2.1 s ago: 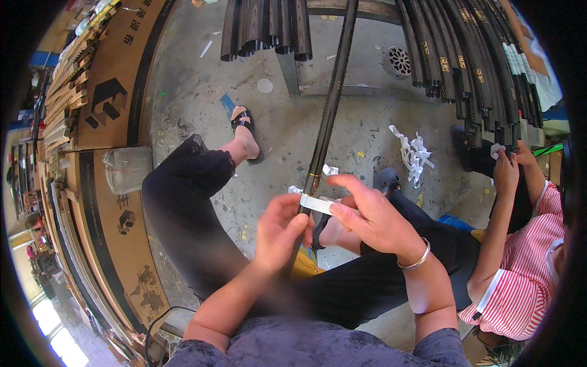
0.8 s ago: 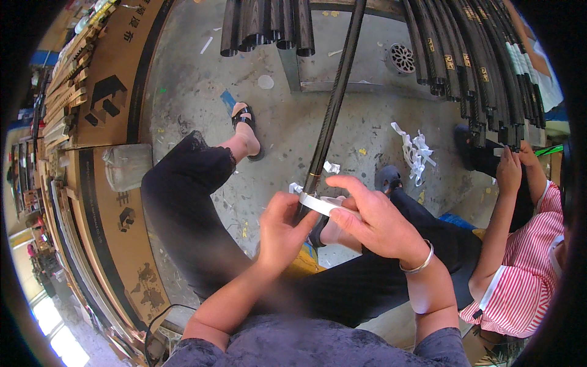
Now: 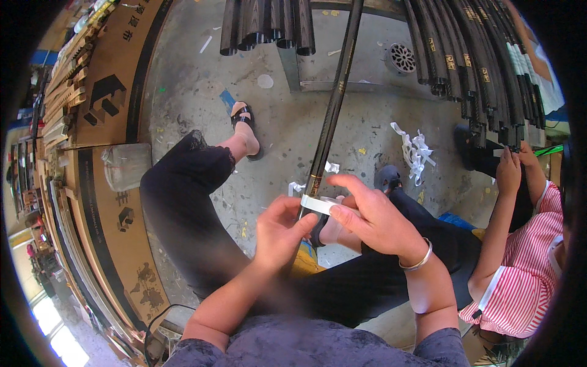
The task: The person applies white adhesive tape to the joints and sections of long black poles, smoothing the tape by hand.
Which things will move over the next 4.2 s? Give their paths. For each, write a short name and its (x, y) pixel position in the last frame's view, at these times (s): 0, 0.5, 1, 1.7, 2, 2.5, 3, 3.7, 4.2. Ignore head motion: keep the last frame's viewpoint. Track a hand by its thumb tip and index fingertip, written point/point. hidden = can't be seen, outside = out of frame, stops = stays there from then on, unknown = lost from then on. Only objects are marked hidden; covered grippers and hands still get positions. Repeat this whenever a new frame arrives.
long black pole with gold markings: (332, 115) (332, 114) (332, 114) (335, 114) (336, 112) (336, 107) (338, 104) (342, 94) (338, 51)
left hand: (314, 216)/(308, 206) (312, 217)/(308, 208) (311, 217)/(308, 207) (307, 217)/(311, 211) (305, 218)/(311, 212) (302, 215)/(308, 210) (301, 215)/(298, 207) (295, 214)/(303, 207) (310, 231)/(302, 206)
right hand: (335, 210)/(335, 186) (334, 209)/(334, 186) (333, 211)/(333, 187) (334, 210)/(333, 185) (331, 212)/(332, 186) (325, 212)/(326, 187) (321, 208)/(320, 194) (314, 204)/(305, 193) (310, 204)/(304, 189)

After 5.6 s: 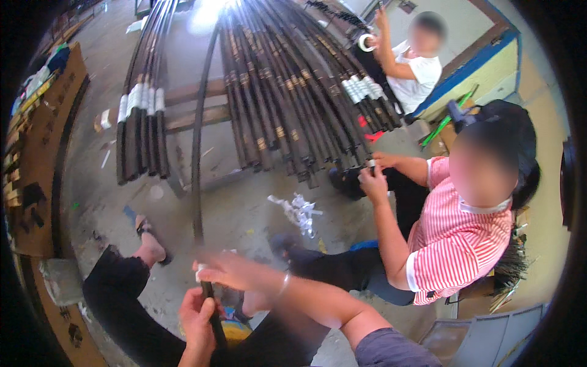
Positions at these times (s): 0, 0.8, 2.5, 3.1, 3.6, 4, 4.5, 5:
long black pole with gold markings: (196, 165) (205, 195) (198, 198) (195, 203) (197, 207) (195, 208) (199, 209) (200, 207)
roll of white tape: (203, 273) (208, 276) (215, 276) (202, 281) (199, 285) (200, 285) stops
left hand: (215, 299)/(210, 289) (218, 296)/(215, 287) (216, 293)/(210, 286) (202, 299)/(204, 289) (217, 303)/(209, 291) stops
right hand: (201, 275)/(200, 265) (210, 273)/(207, 271) (222, 279)/(222, 280) (204, 281)/(201, 280) (205, 284)/(198, 282) (205, 284)/(201, 280) (209, 289)/(205, 284) (208, 291)/(200, 286)

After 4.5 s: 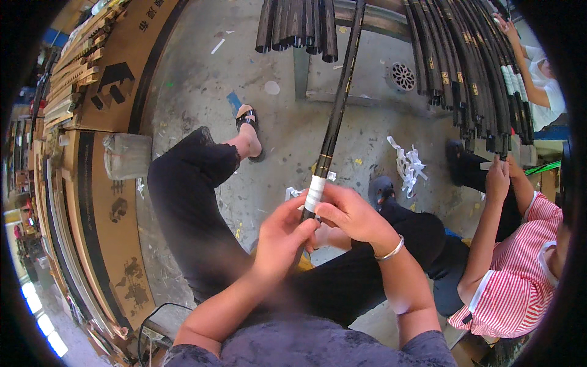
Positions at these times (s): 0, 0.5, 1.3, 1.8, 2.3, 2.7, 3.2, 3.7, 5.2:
long black pole with gold markings: (338, 112) (339, 111) (347, 112) (346, 111) (344, 111) (340, 109) (338, 108) (342, 107) (345, 100)
roll of white tape: (305, 204) (305, 203) (309, 204) (310, 206) (309, 204) (318, 208) (317, 208) (307, 208) (321, 204)
left hand: (316, 222)/(310, 198) (317, 226)/(314, 200) (320, 226)/(316, 201) (319, 227)/(313, 201) (320, 224)/(317, 198) (316, 221)/(312, 199) (313, 218)/(306, 197) (303, 221)/(299, 197) (315, 209)/(326, 189)
right hand: (313, 207)/(306, 199) (311, 209)/(301, 199) (312, 207)/(306, 197) (315, 210)/(309, 201) (313, 211)/(307, 199) (317, 207)/(310, 197) (316, 213)/(316, 199) (314, 210)/(315, 201) (327, 208)/(325, 182)

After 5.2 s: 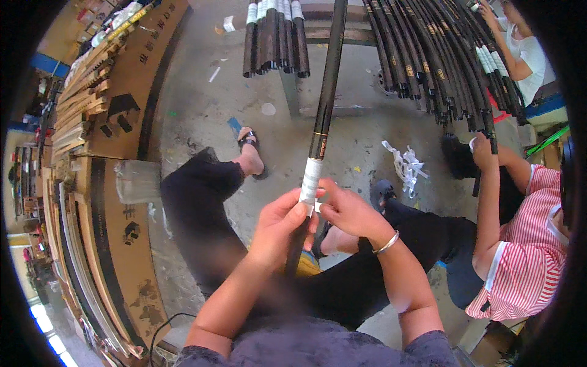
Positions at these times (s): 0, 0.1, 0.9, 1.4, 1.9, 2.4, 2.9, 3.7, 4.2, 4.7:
long black pole with gold markings: (325, 108) (321, 105) outside outside outside hidden hidden hidden hidden hidden
roll of white tape: (318, 206) (318, 201) (318, 195) (324, 188) (330, 188) (325, 192) (321, 189) (341, 171) (353, 158) (382, 152)
long black pole with gold markings: (379, 44) (379, 44) (379, 44) (379, 44) (379, 44) (379, 44) (369, 18) (345, 53) (349, 85) (350, 79)
left hand: (304, 202)/(316, 187) (299, 198)/(315, 181) (236, 55)/(247, 52) (285, 2)/(269, 5) (291, 10)/(286, 5) (367, 45)/(359, 49) (375, 31)/(368, 40) (351, 103)/(341, 108) (344, 131)/(340, 122) (360, 172)/(356, 132)
right hand: (324, 209)/(320, 186) (323, 205)/(319, 183) (323, 198)/(320, 175) (328, 192)/(325, 168) (332, 194)/(329, 170) (326, 198)/(323, 176) (318, 197)/(317, 172) (326, 190)/(327, 163) (351, 164)/(356, 139) (387, 180)/(394, 132)

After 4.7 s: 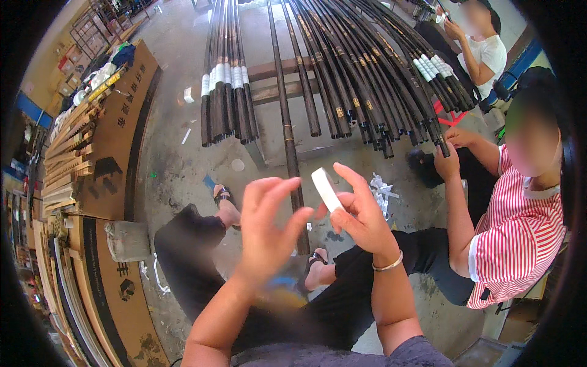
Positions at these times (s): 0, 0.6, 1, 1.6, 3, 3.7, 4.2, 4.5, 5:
roll of white tape: (327, 191) (328, 256) (303, 309) (277, 321) (339, 269) (288, 248) (281, 254) stops
long black pole with gold markings: (288, 136) (288, 136) (288, 136) (288, 136) (286, 126) (261, 182) (261, 193) stops
left hand: (307, 212)/(295, 180) (319, 276)/(321, 260) (289, 324)/(288, 315) (265, 334)/(258, 334) (307, 166)/(295, 151) (281, 268)/(262, 239) (288, 280)/(271, 257) (284, 278)/(274, 256) (283, 276)/(272, 252)
right hand: (334, 214)/(335, 171) (333, 283)/(334, 239) (299, 328)/(296, 294) (276, 343)/(262, 315) (349, 283)/(347, 278) (292, 251)/(292, 250) (279, 252)/(282, 256) stops

